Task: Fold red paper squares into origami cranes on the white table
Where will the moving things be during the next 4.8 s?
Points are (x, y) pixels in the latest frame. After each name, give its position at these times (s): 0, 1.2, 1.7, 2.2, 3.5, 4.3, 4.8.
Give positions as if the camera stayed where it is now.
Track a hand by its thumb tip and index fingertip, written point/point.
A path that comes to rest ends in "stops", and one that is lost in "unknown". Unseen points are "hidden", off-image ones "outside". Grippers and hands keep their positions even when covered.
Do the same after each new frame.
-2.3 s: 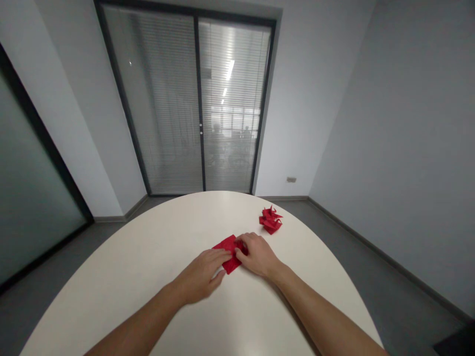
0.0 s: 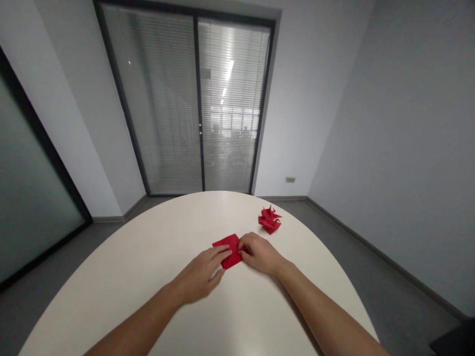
partly folded red origami paper: (229, 251) (231, 258) (231, 260) (226, 260) (225, 259) (230, 262) (233, 264)
left hand: (221, 271)/(233, 253) (217, 252)/(218, 233) (214, 250)/(217, 253) (213, 250)/(214, 250) (217, 255)/(226, 249) (224, 267)/(233, 254) (226, 269)/(237, 259)
right hand: (243, 252)/(240, 253) (245, 253)/(232, 237) (242, 250)/(235, 248) (236, 249)/(239, 251) (236, 249)/(228, 240) (239, 249)/(232, 230) (250, 240)/(243, 241)

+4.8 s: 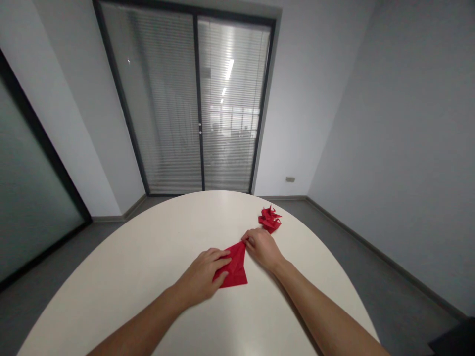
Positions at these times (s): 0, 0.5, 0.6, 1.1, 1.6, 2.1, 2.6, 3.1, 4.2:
partly folded red origami paper: (232, 266) (230, 267) (230, 267) (231, 267) (229, 260) (218, 257) (213, 246) stops
left hand: (224, 272)/(236, 261) (222, 271)/(233, 259) (222, 271)/(232, 259) (222, 272)/(232, 259) (222, 269)/(233, 258) (215, 262)/(222, 257) (221, 264)/(223, 247) (220, 262)/(222, 242) (221, 263)/(221, 246)
right hand: (249, 242)/(243, 243) (232, 261)/(219, 249) (232, 262)/(221, 247) (236, 253)/(231, 240) (232, 259)/(227, 242) (232, 260)/(230, 240) (225, 273)/(222, 244) (226, 273)/(223, 243) (229, 261)/(223, 253)

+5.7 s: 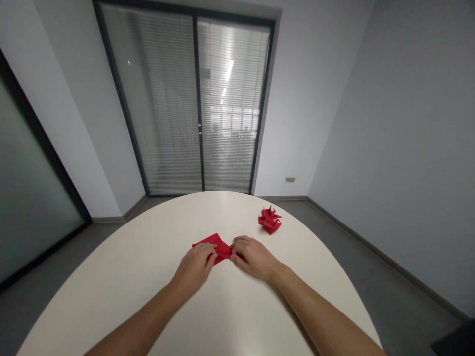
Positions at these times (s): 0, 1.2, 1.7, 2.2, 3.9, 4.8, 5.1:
partly folded red origami paper: (214, 249) (214, 247) (216, 245) (217, 245) (215, 247) (223, 246) (223, 246)
left hand: (215, 254)/(219, 256) (213, 258)/(222, 253) (217, 259)/(221, 249) (216, 258)/(221, 248) (221, 262)/(220, 245) (219, 262)/(223, 251) (218, 264)/(223, 251)
right hand: (232, 256)/(233, 260) (234, 257)/(222, 257) (233, 265)/(232, 271) (233, 266)/(234, 271) (233, 269)/(233, 274) (237, 266)/(221, 265) (234, 264)/(221, 261)

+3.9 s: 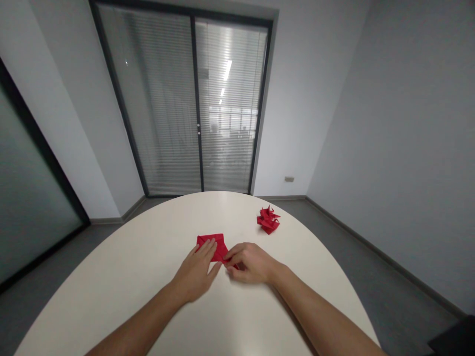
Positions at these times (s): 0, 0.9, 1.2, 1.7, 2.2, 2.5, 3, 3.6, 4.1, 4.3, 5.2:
partly folded red origami paper: (213, 248) (221, 247) (221, 247) (222, 248) (226, 249) stops
left hand: (219, 263)/(218, 246) (217, 263)/(221, 251) (216, 265)/(221, 251) (215, 267)/(223, 253) (217, 272)/(228, 258) (219, 276)/(229, 257) (221, 276)/(229, 259) (223, 280)/(230, 259) (222, 277)/(229, 258) (222, 278)/(229, 260) (222, 277)/(229, 278)
right hand: (230, 270)/(231, 275) (235, 267)/(219, 266) (232, 265)/(218, 262) (229, 264)/(221, 264) (231, 260)/(223, 262) (233, 258)/(224, 259) (232, 255)/(227, 256) (231, 254)/(228, 252) (228, 259)/(220, 249) (228, 267)/(224, 243) (232, 260)/(225, 244)

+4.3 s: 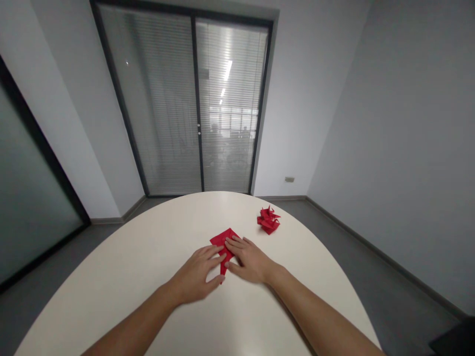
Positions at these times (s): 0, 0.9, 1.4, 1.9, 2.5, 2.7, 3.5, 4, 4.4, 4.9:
left hand: (222, 278)/(229, 259) (221, 276)/(228, 277) (221, 280)/(224, 288) (221, 275)/(230, 278) (224, 275)/(234, 263) (223, 269)/(228, 260) (216, 263)/(221, 257) (213, 260)/(219, 256) (212, 257)/(220, 255) (212, 255)/(219, 252)
right hand: (227, 266)/(224, 242) (232, 259)/(224, 243) (232, 258)/(222, 244) (231, 259)/(222, 245) (231, 259)/(224, 242) (231, 260)/(223, 245) (230, 261)/(224, 253) (228, 252)/(228, 255) (231, 259)/(223, 252) (232, 252)/(229, 250)

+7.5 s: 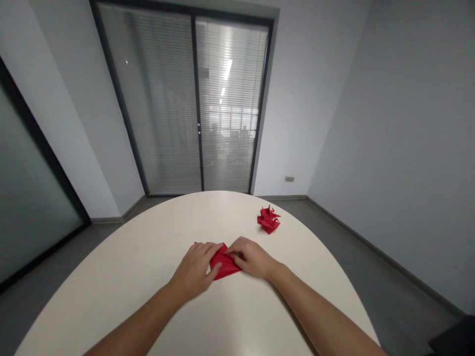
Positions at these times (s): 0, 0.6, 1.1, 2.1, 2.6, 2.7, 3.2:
partly folded red origami paper: (223, 261) (220, 258) (218, 258) (217, 256) (216, 254) stops
left hand: (217, 263)/(223, 248) (220, 265)/(222, 247) (220, 268)/(224, 248) (220, 267)/(223, 246) (219, 261)/(223, 248) (218, 257)/(222, 250) (212, 253)/(217, 247)
right hand: (236, 256)/(224, 256) (232, 256)/(218, 249) (227, 268)/(217, 252) (228, 262)/(232, 259) (227, 259)/(226, 260) (227, 257)/(227, 260) (232, 254)/(226, 252)

